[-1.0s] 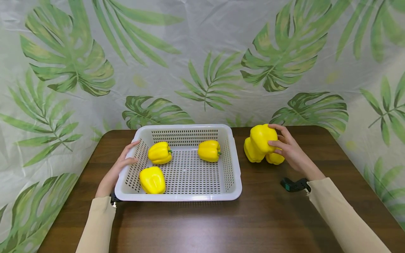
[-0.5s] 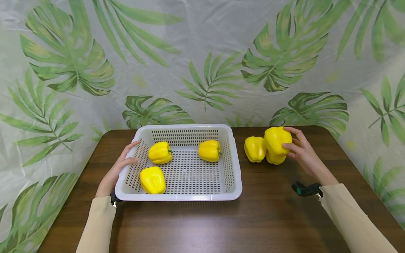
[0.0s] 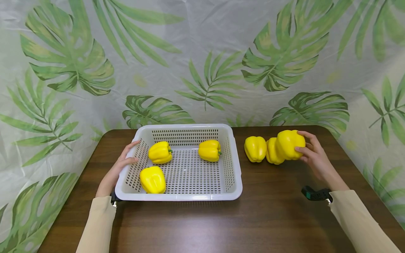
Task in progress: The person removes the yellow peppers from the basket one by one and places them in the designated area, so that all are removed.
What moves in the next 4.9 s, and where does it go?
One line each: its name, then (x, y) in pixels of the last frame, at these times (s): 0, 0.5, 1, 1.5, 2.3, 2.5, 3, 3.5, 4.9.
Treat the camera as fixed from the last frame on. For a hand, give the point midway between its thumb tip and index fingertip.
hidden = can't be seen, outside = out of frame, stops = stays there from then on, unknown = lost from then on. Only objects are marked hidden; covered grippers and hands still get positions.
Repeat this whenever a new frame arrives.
yellow bell pepper: (290, 145) (302, 146) (303, 151) (300, 155) stops
right hand: (297, 139) (310, 141) (309, 146) (306, 149) (312, 145) (316, 143) (305, 139) (281, 139) (233, 134)

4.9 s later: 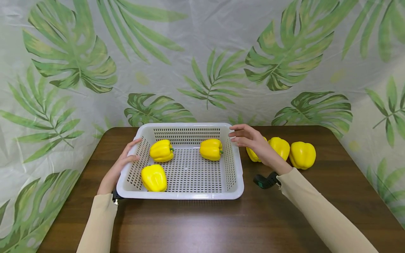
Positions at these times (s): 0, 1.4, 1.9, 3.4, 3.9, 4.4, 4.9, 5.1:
yellow bell pepper: (154, 178) (154, 178) (154, 178) (153, 180) (155, 181) (162, 177) (169, 171) (173, 169)
right hand: (235, 133) (183, 152) (173, 161) (159, 174) (159, 174) (165, 170) (173, 164) (177, 162)

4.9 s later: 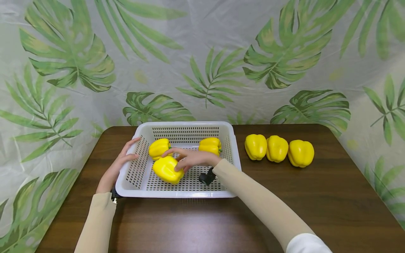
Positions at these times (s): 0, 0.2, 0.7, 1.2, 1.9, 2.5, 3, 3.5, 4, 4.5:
yellow bell pepper: (168, 170) (171, 168) (179, 161) (187, 156) (202, 149) (213, 146) (222, 144) (231, 142) (242, 143) (253, 146)
right hand: (172, 162) (175, 160) (182, 154) (191, 150) (207, 143) (219, 139) (228, 138) (238, 136) (249, 137) (259, 141)

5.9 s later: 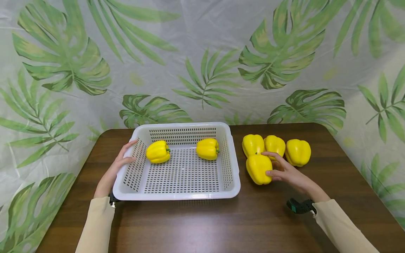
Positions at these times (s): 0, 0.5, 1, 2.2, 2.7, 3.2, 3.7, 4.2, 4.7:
right hand: (266, 162) (268, 167) (270, 165) (273, 157) (264, 147) (248, 142) (232, 137) (217, 136) (210, 134)

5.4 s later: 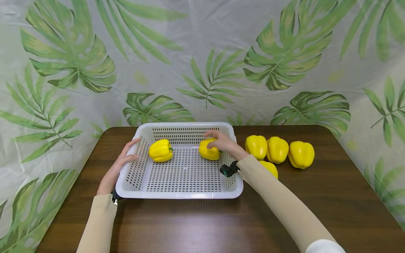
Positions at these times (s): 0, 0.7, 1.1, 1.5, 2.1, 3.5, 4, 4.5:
yellow bell pepper: (209, 150) (208, 152) (202, 152) (200, 150) (205, 147) (230, 144) (238, 144) (249, 145)
right hand: (209, 142) (206, 150) (201, 147) (203, 144) (209, 140) (235, 134) (246, 136) (256, 138)

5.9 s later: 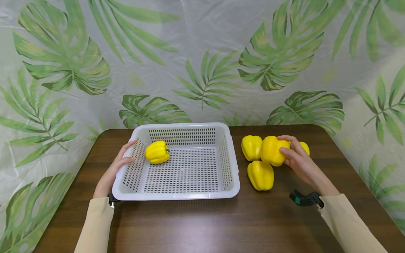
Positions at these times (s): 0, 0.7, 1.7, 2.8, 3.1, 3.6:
yellow bell pepper: (275, 151) (283, 161) (286, 174) stops
right hand: (281, 142) (288, 153) (290, 164) (290, 166) (292, 164) (295, 157)

